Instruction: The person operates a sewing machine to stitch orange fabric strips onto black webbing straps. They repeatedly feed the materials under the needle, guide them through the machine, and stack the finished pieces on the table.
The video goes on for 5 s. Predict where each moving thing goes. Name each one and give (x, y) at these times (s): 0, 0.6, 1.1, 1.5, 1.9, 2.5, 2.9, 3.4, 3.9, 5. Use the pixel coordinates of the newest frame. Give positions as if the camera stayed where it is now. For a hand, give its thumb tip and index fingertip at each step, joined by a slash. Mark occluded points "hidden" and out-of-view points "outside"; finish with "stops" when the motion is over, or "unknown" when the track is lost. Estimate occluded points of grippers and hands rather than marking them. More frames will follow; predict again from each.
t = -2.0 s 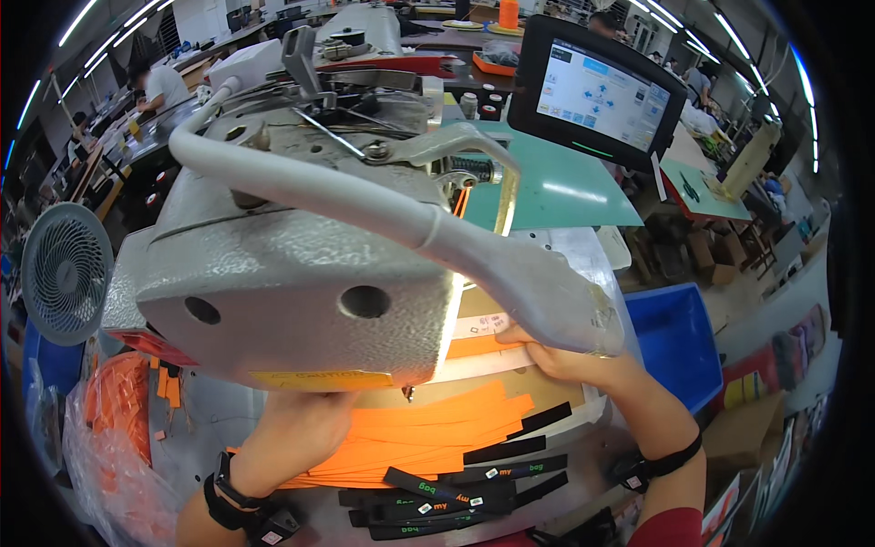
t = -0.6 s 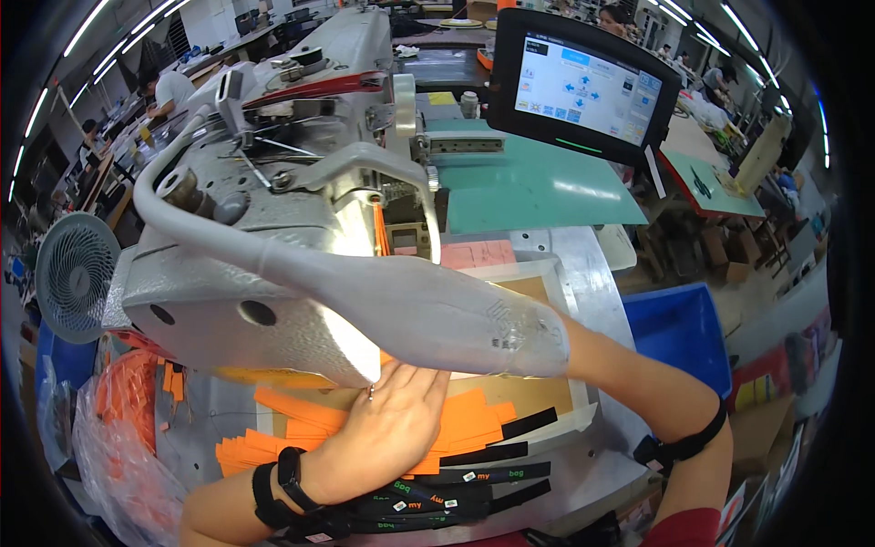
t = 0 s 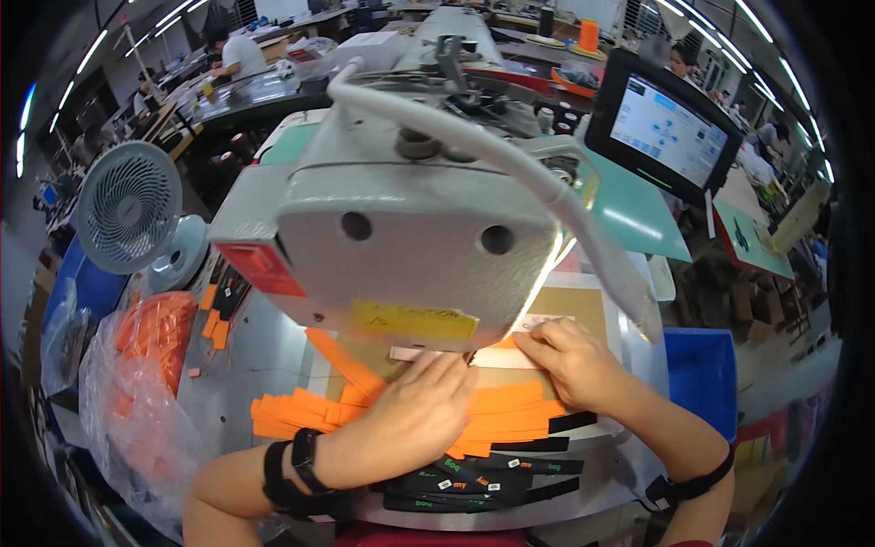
orange fabric strip: (500, 343) (567, 343) (564, 340) (564, 344) (569, 347) (550, 343) (537, 340) (523, 342) hidden (546, 343)
left hand: (464, 414)/(470, 364) (407, 398)/(408, 350) (392, 373)/(423, 338) (394, 366)/(420, 337) (398, 372)/(422, 348) (390, 377)/(419, 344) (383, 371)/(421, 338) (383, 377)/(413, 351) (379, 386)/(385, 374) (372, 368)/(396, 344)
right hand: (539, 366)/(517, 340) (482, 383)/(472, 360) (476, 376)/(467, 358) (473, 377)/(466, 367) (480, 367)/(471, 364) (527, 364)/(513, 348) (464, 379)/(462, 351) (556, 364)/(559, 329) (564, 384)/(560, 368) (580, 374)/(569, 349)

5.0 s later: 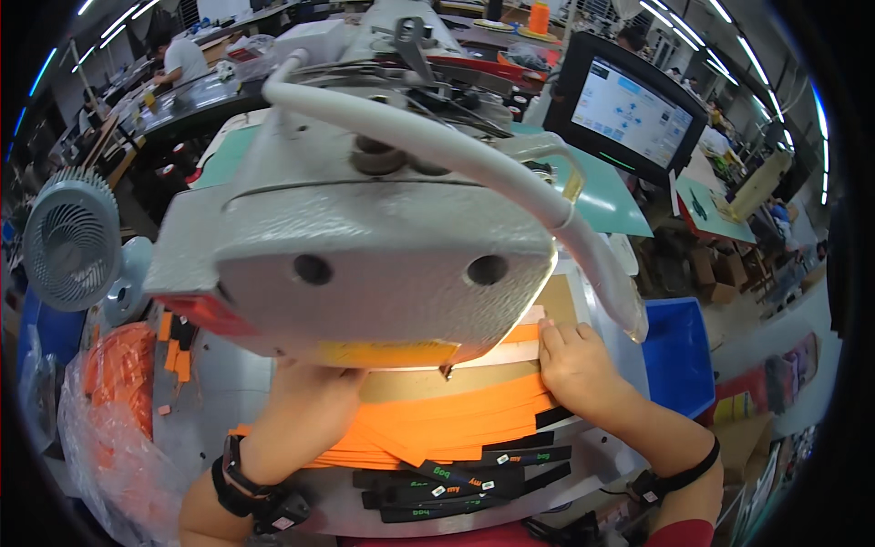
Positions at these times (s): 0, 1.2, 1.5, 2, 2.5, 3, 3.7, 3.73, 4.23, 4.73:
orange fabric strip: (517, 334) (464, 335) hidden hidden hidden hidden hidden hidden hidden hidden
orange fabric strip: hidden (433, 398) (457, 336) (463, 334) (462, 334) (460, 333) (458, 332) (459, 333) (504, 331) (478, 335)
left hand: (342, 380)/(363, 352) (359, 402)/(370, 362) (369, 385)/(390, 335) (361, 385)/(381, 343) (361, 385)/(384, 340) (358, 386)/(381, 338) (356, 384)/(380, 338) (357, 384)/(380, 339) (359, 387)/(383, 345) (354, 395)/(375, 353)
right hand: (554, 358)/(539, 335) (502, 431)/(500, 414) (520, 361)/(509, 340) (548, 337)/(545, 321) (548, 350)/(548, 345) (548, 318)/(548, 314) (547, 327)/(540, 314) (546, 333)/(537, 319) (447, 367)/(440, 346) (487, 356)/(492, 346)

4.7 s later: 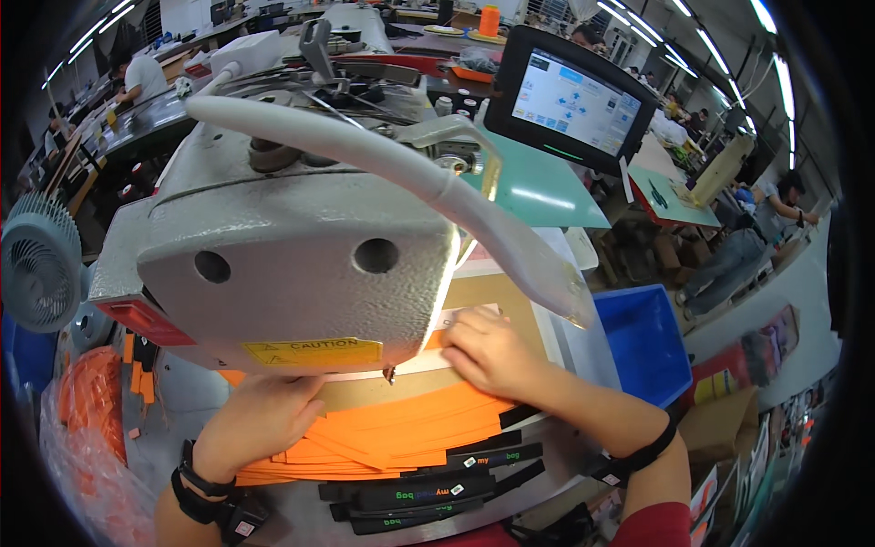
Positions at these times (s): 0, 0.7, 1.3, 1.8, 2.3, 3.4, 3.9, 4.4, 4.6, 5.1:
orange fabric strip: (435, 339) (452, 339) (444, 341) (450, 339) hidden hidden hidden hidden hidden (493, 332)
left hand: (315, 408)/(332, 365) (314, 409)/(331, 377) (313, 415)/(321, 388) (311, 411)/(330, 378) (321, 411)/(325, 388) (317, 394)/(333, 361) (319, 401)/(334, 372) (321, 388)/(348, 351) stops
right hand: (447, 359)/(451, 350) (496, 349)/(489, 340) (474, 340)/(464, 329) (469, 342)/(449, 324) (435, 322)/(414, 298) (409, 344)/(397, 339) (383, 336)/(372, 333) (376, 329)/(366, 327) (381, 334)/(372, 332) (401, 378)/(412, 378)

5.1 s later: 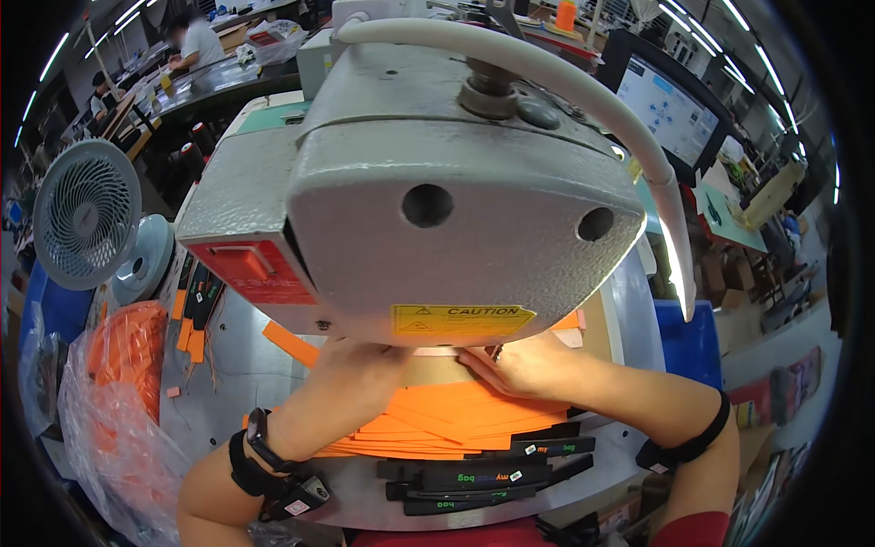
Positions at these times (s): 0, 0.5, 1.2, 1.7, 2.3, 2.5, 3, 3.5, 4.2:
orange fabric strip: (566, 321) (568, 321) (570, 320) (568, 319) (566, 318) (558, 321) (423, 322) (430, 320) (447, 326)
left hand: (387, 362)/(425, 327) (375, 364)/(417, 328) (381, 361)/(413, 332) (384, 363)/(400, 343) (388, 359)/(414, 334) (385, 359)/(401, 340) (352, 358)/(380, 329) (358, 359)/(398, 326) (366, 367)/(398, 339)
right hand: (469, 358)/(478, 359) (502, 358)/(498, 321) (488, 378)/(482, 352) (477, 367)/(465, 348) (485, 365)/(473, 344) (473, 376)/(465, 347) (440, 369)/(452, 353) (445, 363)/(441, 336) (451, 370)/(451, 338)

